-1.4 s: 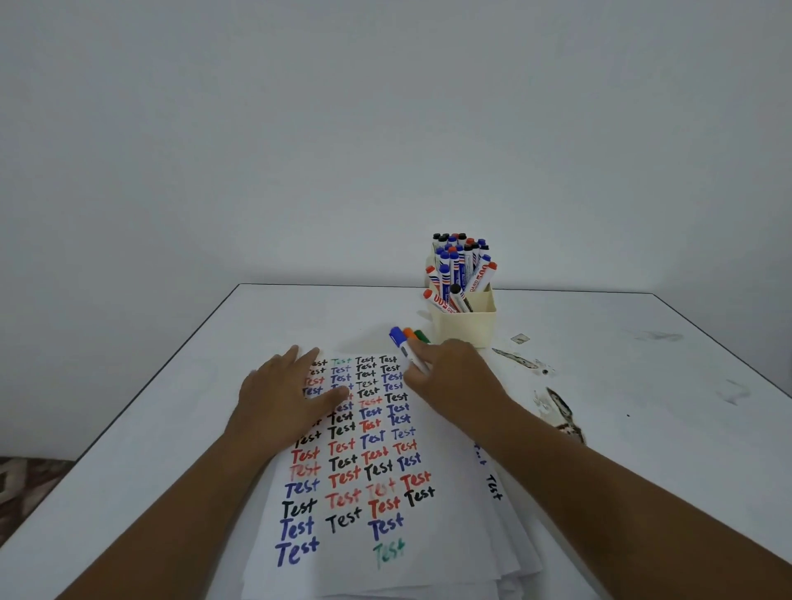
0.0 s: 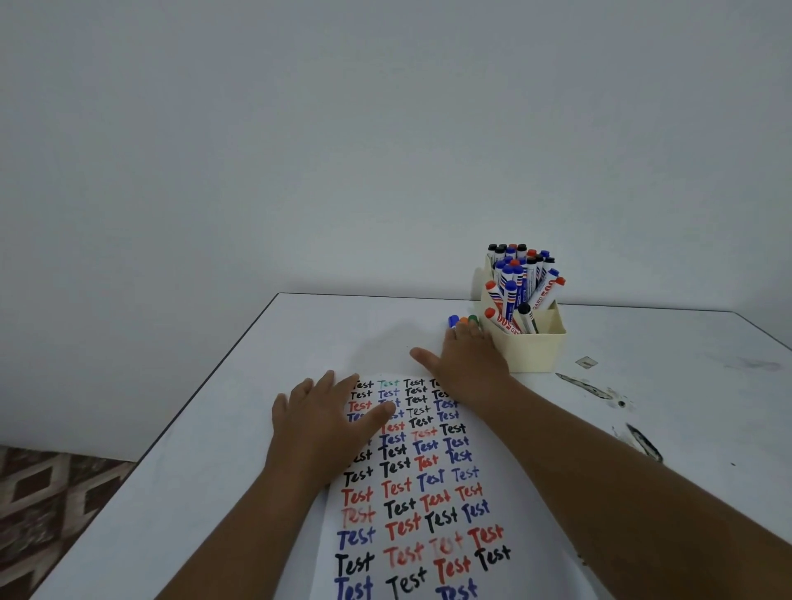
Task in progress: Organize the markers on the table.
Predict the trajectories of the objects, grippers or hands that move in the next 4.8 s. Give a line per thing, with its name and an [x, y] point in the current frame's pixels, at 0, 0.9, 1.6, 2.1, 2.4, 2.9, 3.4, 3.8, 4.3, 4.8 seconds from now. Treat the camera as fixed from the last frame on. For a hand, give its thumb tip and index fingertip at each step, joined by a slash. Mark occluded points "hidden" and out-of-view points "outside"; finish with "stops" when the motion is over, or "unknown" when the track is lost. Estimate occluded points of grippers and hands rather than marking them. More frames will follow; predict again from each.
stack of paper with "Test" writing: [427, 476] [430, 483] [427, 493] [416, 499] [379, 487] [338, 439] [359, 378] [373, 354] [378, 347] [379, 344]
left hand: [390, 401]/[354, 369] [411, 417]/[353, 395] outside/[390, 483] outside/[346, 529] outside/[303, 517] outside/[273, 465] [314, 469]/[306, 387] [336, 424]/[326, 361] [345, 409]/[332, 351] [348, 406]/[335, 345]
right hand: [414, 347]/[456, 320] [497, 469]/[517, 402] outside/[548, 480] outside/[520, 507] outside/[472, 496] [411, 586]/[408, 460] [404, 469]/[415, 391] [411, 425]/[414, 377] [420, 402]/[422, 376] [419, 403]/[424, 369]

